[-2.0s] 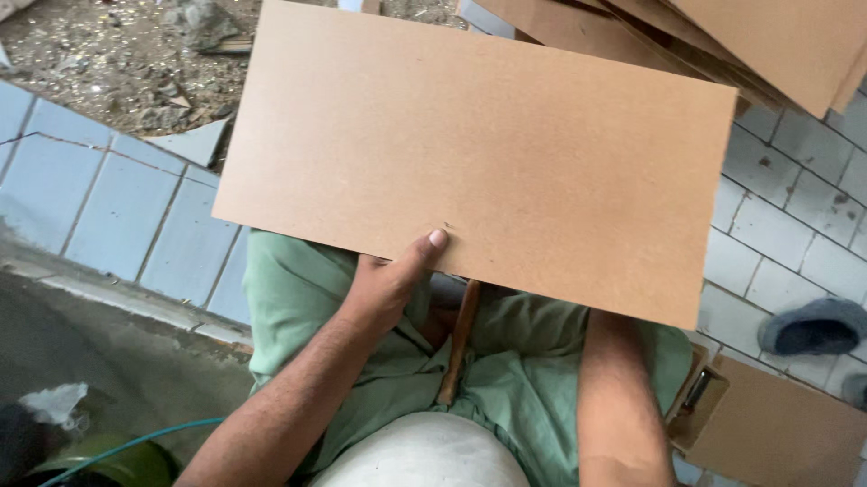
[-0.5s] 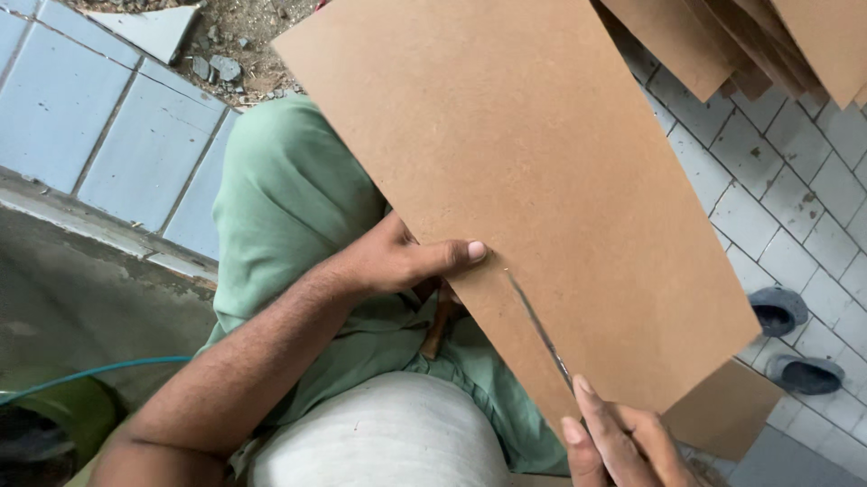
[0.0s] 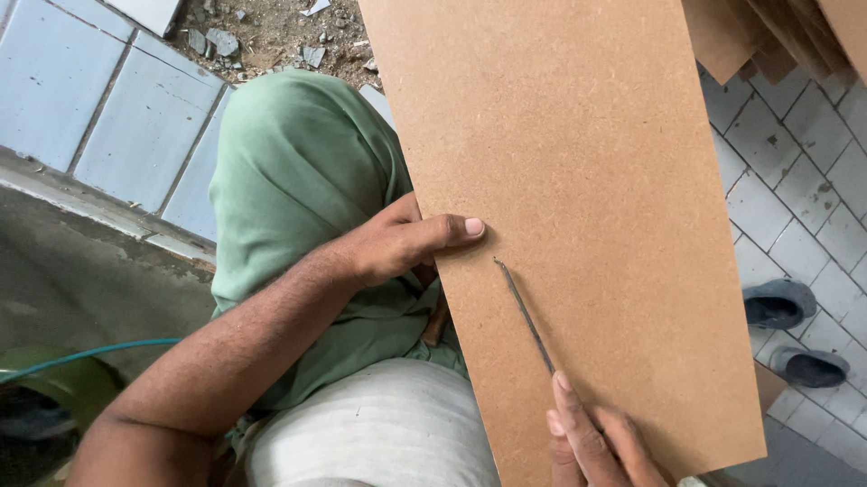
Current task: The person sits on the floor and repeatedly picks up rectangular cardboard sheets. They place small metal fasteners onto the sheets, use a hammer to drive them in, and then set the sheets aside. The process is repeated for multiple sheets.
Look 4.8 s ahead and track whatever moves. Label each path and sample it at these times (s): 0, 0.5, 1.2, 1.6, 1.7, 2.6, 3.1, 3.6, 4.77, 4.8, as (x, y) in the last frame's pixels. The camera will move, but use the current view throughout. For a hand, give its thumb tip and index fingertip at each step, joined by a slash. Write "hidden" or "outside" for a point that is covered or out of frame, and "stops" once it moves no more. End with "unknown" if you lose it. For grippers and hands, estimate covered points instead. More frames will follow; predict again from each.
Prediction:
brown cardboard sheet: (562, 203) (547, 197) (502, 171) (496, 158) (495, 158) (490, 69) (485, 67) (485, 66) (494, 62) (500, 63)
yellow and black screwdriver: (553, 372) (546, 365) (527, 338) (516, 342) (506, 334) (626, 206) (624, 213) stops
wooden-handled hammer: (435, 322) (435, 322) (435, 322) (435, 322) (435, 322) (435, 322) (548, 241) (575, 139) (489, 264) (487, 265)
small metal fastener: (496, 260) (493, 257) (486, 242) (482, 237) (478, 236) (523, 113) (516, 117) hidden hidden hidden
left hand: (474, 227)/(478, 235) (471, 225)/(476, 233) (466, 226)/(478, 216) (464, 227)/(471, 211) (462, 226)/(466, 211) (529, 112)/(527, 118) (496, 121)/(476, 91) (483, 109)/(467, 48) (444, 77)/(373, 57) (446, 80)/(378, 59)
right hand: (560, 420)/(562, 388) (550, 407)/(557, 372) (537, 374)/(537, 338) (540, 360)/(516, 331) (525, 364)/(510, 330) (608, 215)/(619, 212) (509, 192)/(521, 204) (541, 116)/(552, 128) (516, 225)/(527, 214) (520, 223)/(529, 214)

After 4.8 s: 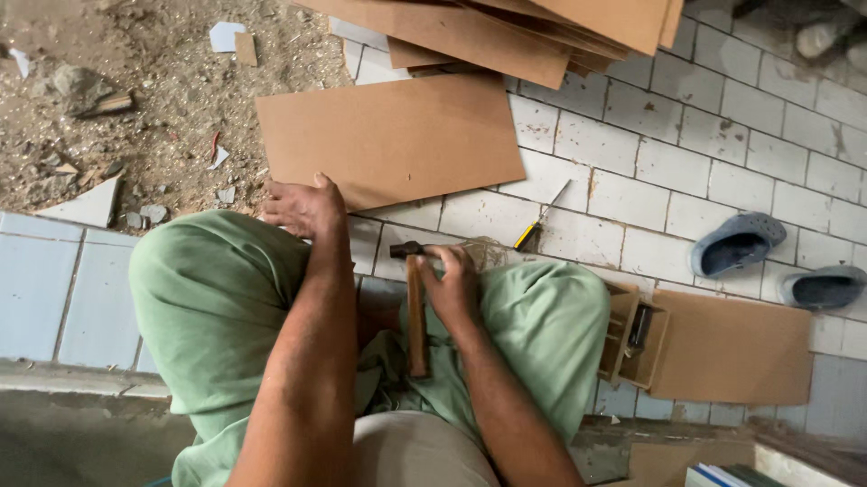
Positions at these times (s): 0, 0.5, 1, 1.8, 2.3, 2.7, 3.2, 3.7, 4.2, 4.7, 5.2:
brown cardboard sheet: (393, 139) (378, 202) outside (553, 14) (553, 14) (553, 14) hidden hidden hidden hidden hidden
brown cardboard sheet: (729, 348) (729, 348) (729, 348) (729, 348) (727, 355) (775, 356) (517, 303) (509, 312) (388, 271) (399, 288) (410, 306)
small metal fastener: hidden (466, 227) outside hidden hidden hidden hidden hidden hidden hidden hidden
left hand: (321, 172)/(259, 178) (312, 259)/(303, 225) (219, 207)/(245, 160) unknown
right hand: (421, 258)/(430, 248) (494, 227)/(482, 226) (562, 2)/outside (689, 349)/(708, 344) (677, 385)/(683, 375) (794, 409)/(806, 396) (681, 417)/(679, 417) (644, 381)/(649, 384) (647, 369)/(657, 356) (595, 350)/(596, 352) (608, 354)/(605, 355)

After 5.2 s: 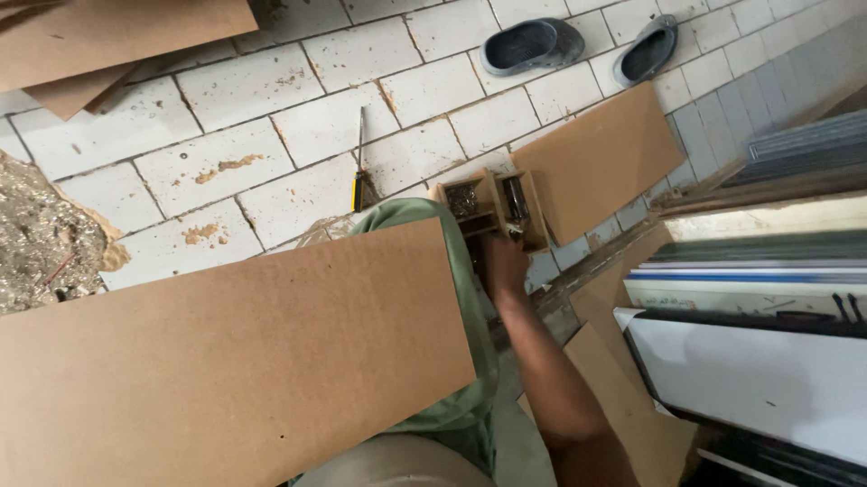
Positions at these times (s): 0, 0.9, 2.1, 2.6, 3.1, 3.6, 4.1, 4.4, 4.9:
brown cardboard sheet: (230, 365) (205, 375) (205, 375) (205, 375) (205, 375) (205, 375) (179, 394) (135, 442) (3, 307)
small metal fastener: hidden (331, 404) (234, 403) (267, 431) (253, 446) (263, 458) (232, 467) (197, 456) (85, 422)
left hand: (267, 464)/(252, 451) (314, 419)/(313, 411) (230, 427)/(232, 413) (258, 458)/(252, 446) outside/(215, 481) outside outside outside outside/(138, 472)
right hand: (490, 242)/(489, 244) (390, 329)/(390, 315) (447, 203)/(447, 200) (284, 438)/(290, 425) (280, 440)/(279, 412) (266, 449)/(268, 442) (232, 465)/(239, 447) outside/(169, 475) (110, 433)/(94, 417)

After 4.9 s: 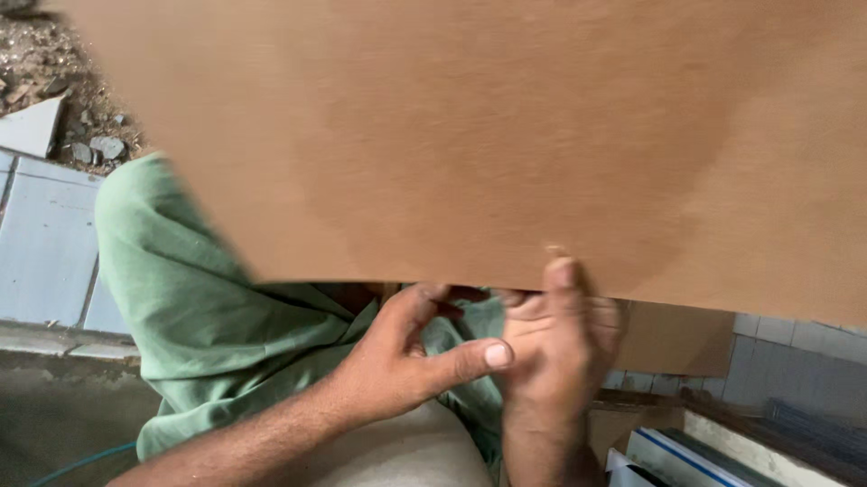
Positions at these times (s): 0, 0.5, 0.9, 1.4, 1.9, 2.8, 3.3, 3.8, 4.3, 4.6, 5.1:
brown cardboard sheet: (474, 142) (376, 141) (444, 161) (453, 154) (389, 211) (379, 242) (374, 241) (373, 242) (373, 242) (372, 244) (362, 258)
yellow and black screwdriver: hidden hidden hidden hidden hidden (482, 385) (472, 381) (470, 386) (466, 385) (450, 382) (415, 377)
small metal fastener: (555, 250) (421, 225) (427, 221) (417, 228) (385, 245) (351, 300) (349, 301) (349, 303) (350, 303) (348, 301) (353, 306)
left hand: (487, 344)/(489, 296) (408, 241)/(389, 222) (415, 233)/(390, 226) (409, 236)/(381, 235) (358, 245)/(354, 230) (314, 276)/(332, 271) (313, 279)/(331, 270) (314, 281)/(331, 272) (314, 281)/(332, 270) (317, 281)/(335, 273) (341, 310)/(341, 288)
right hand: (578, 269)/(563, 252) (434, 272)/(433, 241) (491, 170)/(512, 152) (498, 189)/(520, 169) unknown

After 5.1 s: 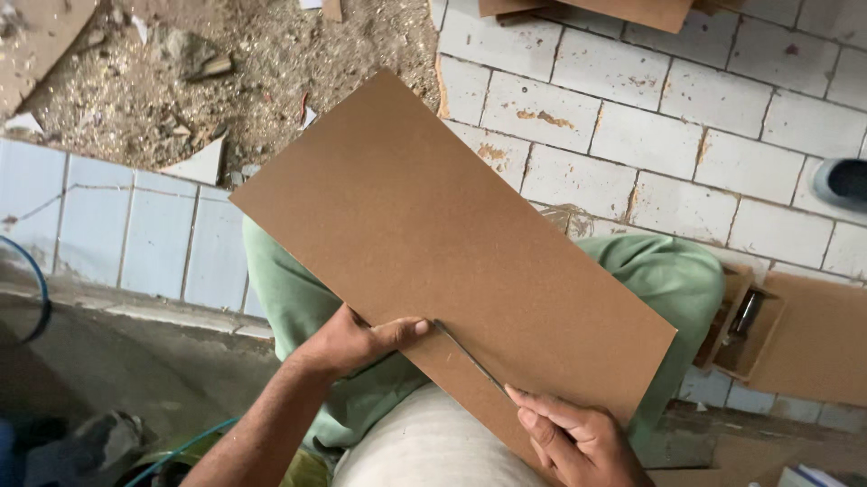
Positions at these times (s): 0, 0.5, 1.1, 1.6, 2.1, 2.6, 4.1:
brown cardboard sheet: (447, 271) (437, 279) (406, 147) (455, 106) (469, 108) (469, 112) (444, 156)
yellow and black screwdriver: (504, 390) (492, 401) (746, 219) (626, 172) (602, 165) stops
wooden-handled hammer: hidden hidden (491, 280) (491, 280) (527, 190) (521, 155) (493, 264)
small metal fastener: (435, 322) (440, 334) (473, 215) (494, 137) hidden hidden hidden
left hand: (422, 326)/(424, 302) (431, 333)/(429, 313) (459, 200)/(450, 187) (490, 142)/(497, 146) (468, 152)/(440, 102) (456, 137)/(435, 91) (356, 212)/(354, 166)
right hand: (528, 419)/(509, 394) (527, 432)/(516, 400) (753, 262)/(777, 230) (605, 194)/(609, 198) (509, 174)/(526, 176) (501, 133)/(519, 138) (592, 199)/(578, 183)

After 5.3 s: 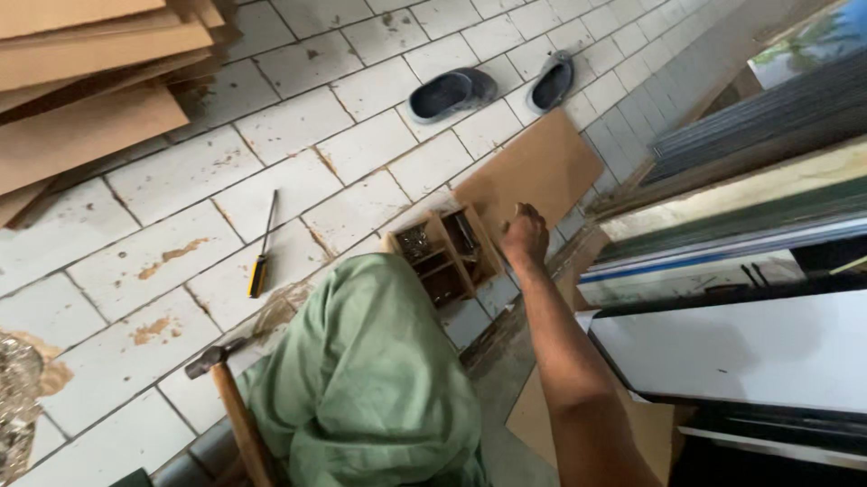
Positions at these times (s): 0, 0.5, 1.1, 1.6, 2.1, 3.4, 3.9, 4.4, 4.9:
brown cardboard sheet: (531, 183) (532, 183) (487, 178) (389, 305) (104, 444) outside stops
small metal fastener: hidden hidden hidden hidden hidden hidden (444, 284) (377, 458) outside
right hand: (505, 220)/(516, 203) (512, 250)/(514, 230) (622, 260)/(620, 246) (559, 249)/(554, 242) (456, 273)/(459, 269) (455, 288)/(459, 286) (446, 284)/(447, 279) (399, 376)/(404, 377) (411, 249)/(412, 247)

